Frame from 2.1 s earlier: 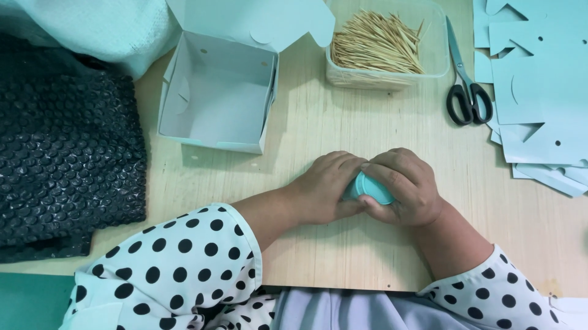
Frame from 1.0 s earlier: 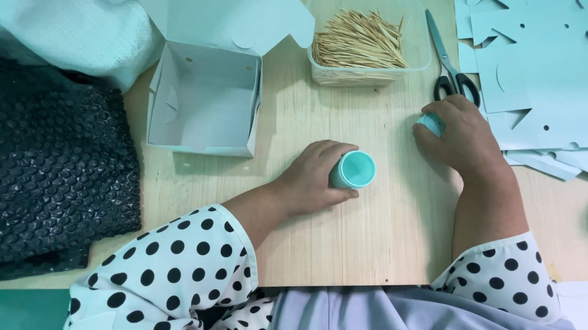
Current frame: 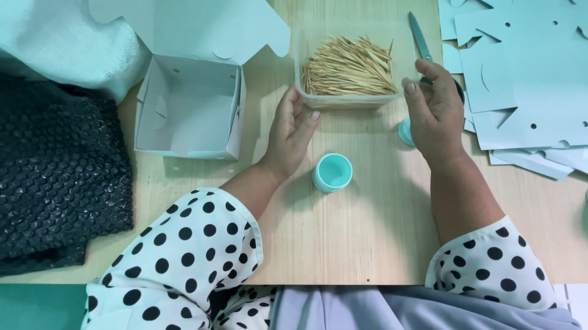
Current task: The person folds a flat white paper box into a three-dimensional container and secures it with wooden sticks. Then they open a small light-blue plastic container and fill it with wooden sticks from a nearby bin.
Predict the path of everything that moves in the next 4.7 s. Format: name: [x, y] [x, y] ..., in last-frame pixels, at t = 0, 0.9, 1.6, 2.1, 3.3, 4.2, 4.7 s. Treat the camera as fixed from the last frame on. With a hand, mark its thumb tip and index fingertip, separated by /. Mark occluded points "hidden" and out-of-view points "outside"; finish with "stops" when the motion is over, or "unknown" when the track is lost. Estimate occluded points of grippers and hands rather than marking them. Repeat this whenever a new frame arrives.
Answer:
clear plastic bin of wooden sticks: [352, 66] [359, 98] [366, 94] stops
small bunch of wooden sticks: hidden hidden hidden hidden [371, 115] [330, 175] [333, 173]
left hand: [316, 113]/[305, 78] [319, 141]/[310, 101] [323, 144]/[317, 102] [325, 143]/[320, 103] [375, 137]/[371, 114] [332, 179]/[334, 177] [337, 186]/[339, 182]
right hand: [410, 84]/[418, 65] [373, 107]/[370, 100] [378, 106]/[374, 99] [377, 108]/[375, 102] [369, 127]/[368, 123] [321, 202]/[319, 151] [334, 187]/[334, 154]

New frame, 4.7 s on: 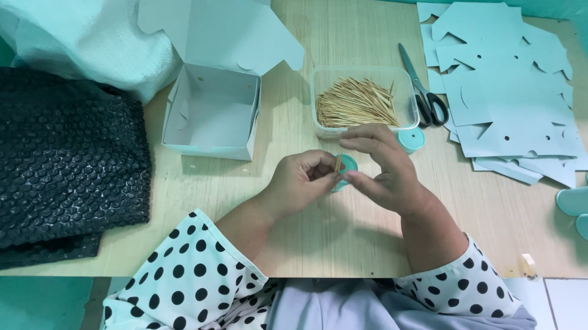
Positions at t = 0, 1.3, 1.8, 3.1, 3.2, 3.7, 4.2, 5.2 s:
small bunch of wooden sticks: hidden hidden hidden [367, 73] [366, 73] [363, 79] [362, 81] [347, 160]
left hand: [341, 177]/[343, 173] [330, 158]/[337, 154] [330, 160]/[334, 157] [370, 76]/[373, 71] [367, 74]/[370, 72] [364, 84]/[368, 82] [368, 87]/[366, 89] [350, 162]/[356, 165]
right hand: [341, 173]/[341, 144] [344, 152]/[345, 148] [362, 117]/[361, 113] [370, 87]/[367, 83] [369, 88]/[366, 85] [366, 80]/[365, 73] [371, 79]/[365, 71] [337, 188]/[343, 136]

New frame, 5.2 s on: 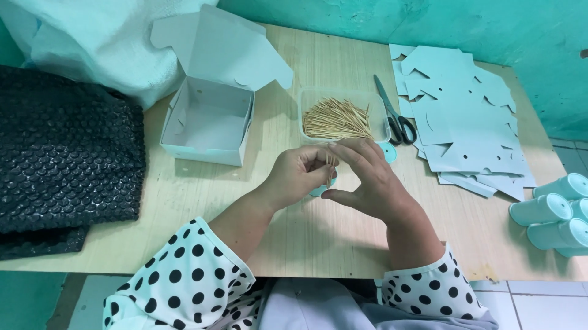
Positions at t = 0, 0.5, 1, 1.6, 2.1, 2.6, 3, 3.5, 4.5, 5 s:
small bunch of wooden sticks: [330, 170] [328, 172] [333, 170] [330, 160] [328, 153] [320, 175] stops
left hand: [333, 167]/[338, 170] [333, 173]/[336, 175] [332, 172]/[337, 174] [322, 158]/[330, 152] [313, 155]/[323, 152] [332, 104]/[347, 104] [329, 103]/[343, 101] [326, 94]/[334, 80] [343, 95]/[347, 96] [346, 104]/[351, 103]
right hand: [321, 192]/[327, 143] [324, 192]/[322, 150] [337, 172]/[333, 156] [336, 159]/[335, 158] [335, 156]/[333, 151] [348, 122]/[347, 117] [341, 127]/[345, 123] [345, 121]/[344, 119] [348, 111]/[342, 107] [349, 133]/[353, 75]

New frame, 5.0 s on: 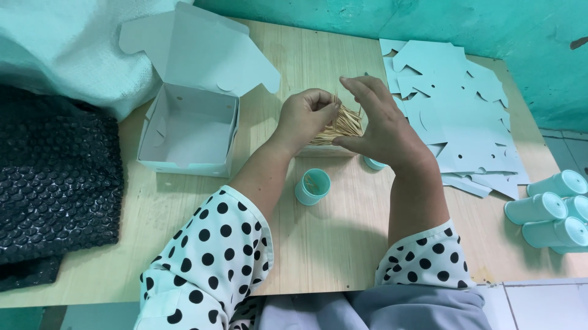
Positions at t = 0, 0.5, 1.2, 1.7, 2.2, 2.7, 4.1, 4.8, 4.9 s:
small bunch of wooden sticks: [336, 105] [341, 120] [319, 182] [320, 187] [316, 183] [308, 171] hidden hidden hidden
left hand: [335, 107]/[340, 106] [344, 115]/[344, 119] [321, 184]/[323, 185] [315, 192]/[319, 192] [322, 184]/[324, 183] [305, 173]/[312, 167] [321, 123]/[326, 124] [323, 123]/[325, 120] [323, 123]/[325, 119]
right hand: [339, 138]/[342, 78] [342, 148]/[339, 92] [319, 217]/[320, 169] [321, 189]/[320, 180] [321, 181]/[323, 181] [315, 174]/[316, 173] [338, 128]/[343, 123] [348, 116]/[347, 113] [348, 116]/[348, 113]

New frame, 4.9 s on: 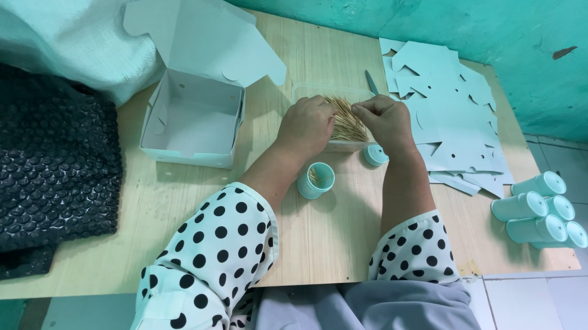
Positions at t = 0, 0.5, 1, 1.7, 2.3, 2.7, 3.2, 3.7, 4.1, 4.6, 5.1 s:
small bunch of wooden sticks: [347, 111] [350, 116] [335, 146] [316, 157] [322, 166] [322, 166] [322, 167] [322, 171] [321, 169] [323, 169] [320, 162]
left hand: [332, 115]/[333, 111] [355, 126]/[357, 120] [333, 154]/[332, 155] [320, 157]/[322, 158] [329, 168]/[326, 172] [328, 170]/[328, 175] [329, 171]/[328, 175] [331, 172]/[332, 174] [329, 171]/[329, 174] [329, 174]/[329, 177] [320, 161]/[325, 157]
right hand: [355, 109]/[355, 107] [347, 114]/[345, 115] [333, 152]/[336, 139] [317, 165]/[320, 167] [308, 193]/[326, 128] [306, 191]/[320, 132] [304, 193]/[320, 140] [304, 193]/[316, 148] [302, 205]/[316, 142] [327, 166]/[326, 161] [330, 162]/[330, 161]

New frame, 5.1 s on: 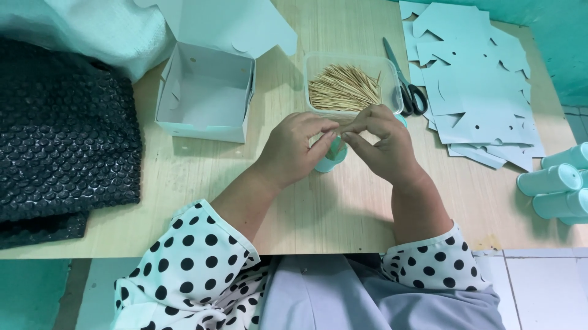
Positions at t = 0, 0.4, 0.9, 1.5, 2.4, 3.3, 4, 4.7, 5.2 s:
small bunch of wooden sticks: hidden hidden hidden hidden hidden [355, 77] [358, 74] [336, 158] [331, 160]
left hand: [334, 132]/[339, 129] [331, 135]/[335, 133] [335, 120]/[339, 120] [341, 92]/[347, 85] [341, 90]/[340, 96] [352, 67]/[359, 69] [358, 79]/[363, 76] [341, 162]/[342, 157] [334, 166]/[336, 166]
right hand: [345, 135]/[345, 133] [332, 145]/[334, 145] [373, 92]/[371, 86] [371, 94]/[372, 93] [366, 96]/[369, 89] [357, 91]/[354, 86] [355, 69]/[358, 68] [320, 180]/[339, 125] [318, 181]/[336, 130]

